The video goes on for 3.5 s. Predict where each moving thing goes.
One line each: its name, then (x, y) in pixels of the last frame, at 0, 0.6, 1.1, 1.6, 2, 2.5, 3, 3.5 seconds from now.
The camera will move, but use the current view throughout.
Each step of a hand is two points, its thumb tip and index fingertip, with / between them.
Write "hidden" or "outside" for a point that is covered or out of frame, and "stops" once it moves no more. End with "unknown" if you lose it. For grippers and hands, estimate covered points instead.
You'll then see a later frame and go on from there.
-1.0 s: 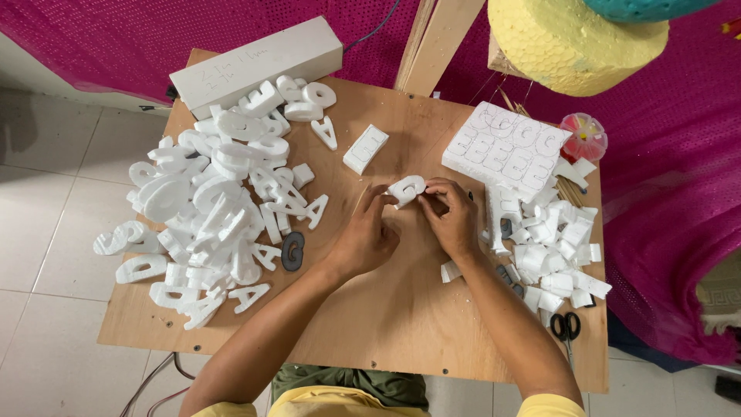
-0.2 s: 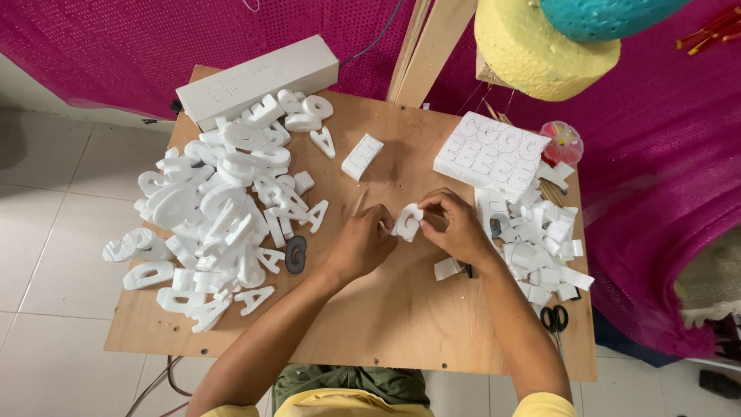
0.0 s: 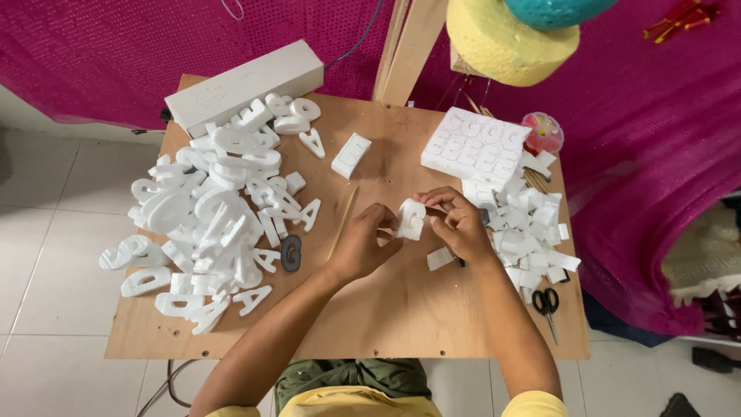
white foam letter G: (411, 219) (416, 221) (416, 221) (416, 221) (416, 221) (370, 227) (368, 231) (366, 235)
thin white foam offcut: (404, 228) (393, 270) (449, 226) (547, 218) hidden hidden hidden hidden
left hand: (398, 242)/(391, 229) (377, 275)/(374, 257) (411, 258)/(383, 245) (395, 251)/(393, 224) (417, 252)/(412, 200) (373, 248)/(371, 204) (253, 178)/(251, 111) (366, 258)/(365, 211)
right hand: (428, 217)/(428, 206) (442, 212)/(448, 206) (453, 241)/(456, 229) (542, 208)/(542, 203) (461, 228)/(463, 223) (461, 223)/(458, 222) (430, 236)/(425, 235) (418, 241)/(418, 229)

